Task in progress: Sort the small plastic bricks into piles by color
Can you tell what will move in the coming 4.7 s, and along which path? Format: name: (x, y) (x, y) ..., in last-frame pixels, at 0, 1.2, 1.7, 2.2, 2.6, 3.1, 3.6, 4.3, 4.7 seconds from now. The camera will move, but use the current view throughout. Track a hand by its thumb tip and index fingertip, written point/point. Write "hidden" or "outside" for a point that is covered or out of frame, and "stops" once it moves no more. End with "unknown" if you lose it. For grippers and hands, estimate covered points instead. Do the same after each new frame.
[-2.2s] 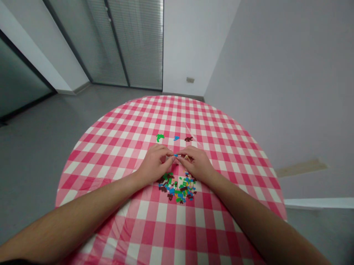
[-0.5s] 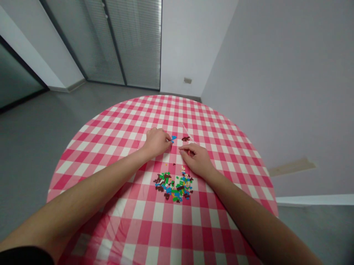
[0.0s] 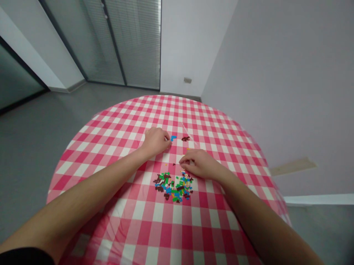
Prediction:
small tan brick: hidden (182, 169) (193, 145) (192, 158) (191, 158) (190, 150) (191, 156) (189, 157) (180, 155)
left hand: (170, 140)/(169, 141) (160, 162)/(164, 166) (162, 164)/(163, 168) (162, 164)/(163, 167) (162, 164)/(164, 167) (162, 164)/(163, 167) (163, 164)/(164, 167) (167, 163)/(168, 167) (172, 157)/(172, 162)
right hand: (183, 163)/(179, 166) (185, 169)/(181, 174) (195, 146)/(193, 148) (195, 157)/(194, 161) (193, 158)/(192, 162) (192, 150)/(191, 153) (194, 156)/(193, 159) (192, 157)/(192, 161) (181, 155)/(180, 156)

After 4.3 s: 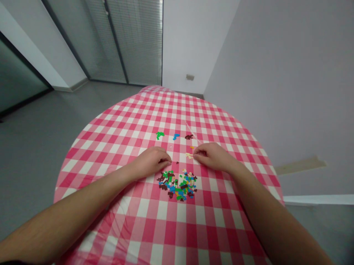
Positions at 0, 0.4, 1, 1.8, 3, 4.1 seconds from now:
small tan brick: (193, 155) (184, 154) (178, 157) (185, 148) (189, 155) hidden
left hand: (170, 161)/(172, 166) (176, 156)/(176, 160) (177, 154)/(177, 160) (175, 154)/(176, 161) (173, 168)/(176, 172) (174, 169)/(176, 174)
right hand: (196, 155)/(196, 159) (185, 153)/(184, 154) (178, 158)/(176, 158) (187, 149)/(185, 150) (192, 156)/(189, 158) (186, 170)/(180, 174)

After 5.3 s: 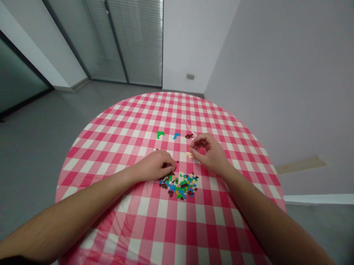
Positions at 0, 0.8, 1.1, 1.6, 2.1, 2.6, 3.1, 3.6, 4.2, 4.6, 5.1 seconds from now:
small yellow brick: (190, 147) (200, 143) (195, 146) (194, 147) hidden hidden hidden hidden hidden hidden hidden
tiny dark brown brick: (178, 162) (178, 162) (178, 162) (178, 162) (178, 162) (178, 162) (188, 148) (189, 146) (197, 140) (197, 140) (194, 139)
left hand: (174, 167)/(175, 173) (174, 167)/(175, 173) (174, 168)/(175, 173) (174, 168)/(175, 173) (172, 163)/(175, 166) (168, 162)/(172, 165) (169, 163)/(174, 164) unknown
right hand: (191, 150)/(194, 143) (204, 145)/(200, 138) (199, 147)/(194, 139) (200, 148)/(194, 138) (194, 148)/(190, 144) (178, 163)/(176, 164) (188, 148)/(188, 147) (189, 148)/(187, 144) (199, 140)/(196, 138) (199, 140)/(198, 141) (196, 141)/(194, 142)

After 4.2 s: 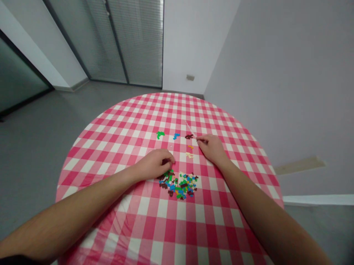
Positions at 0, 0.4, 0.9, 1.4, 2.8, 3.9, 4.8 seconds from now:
small dark brown brick: hidden hidden hidden hidden (184, 153) (195, 139) (191, 139)
right hand: (199, 141)/(195, 139) (198, 140)/(198, 141) (195, 141)/(194, 143) (196, 141)/(192, 140) (187, 156)/(183, 156) (197, 140)/(196, 140) (195, 141)/(191, 140)

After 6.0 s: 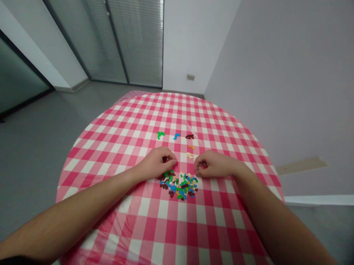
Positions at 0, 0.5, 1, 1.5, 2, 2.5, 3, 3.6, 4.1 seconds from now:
small dark brown brick: (195, 174) (194, 145) (199, 140) (197, 143) (194, 143) (192, 141) (191, 139) (191, 138) hidden
right hand: (200, 172)/(198, 176) (195, 145)/(193, 145) (199, 141)/(197, 141) (198, 144)/(196, 141) (199, 144)/(195, 143) (198, 144)/(193, 142) (198, 144)/(190, 141) (196, 144)/(191, 140) (196, 169)/(191, 171)

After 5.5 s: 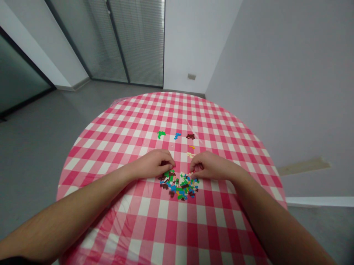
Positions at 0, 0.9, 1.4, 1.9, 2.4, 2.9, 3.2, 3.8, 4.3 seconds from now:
small tan brick: (190, 174) (196, 148) (197, 146) (197, 151) (194, 155) (193, 155) hidden hidden hidden
small tan brick: hidden hidden hidden hidden hidden hidden hidden (188, 173) (185, 161)
right hand: (193, 175)/(192, 176) (196, 151)/(194, 144) (199, 147)/(197, 145) (200, 153)/(197, 152) (201, 157)/(196, 153) (200, 158)/(196, 155) (198, 166)/(194, 168) (195, 173)/(189, 176) (192, 164)/(185, 162)

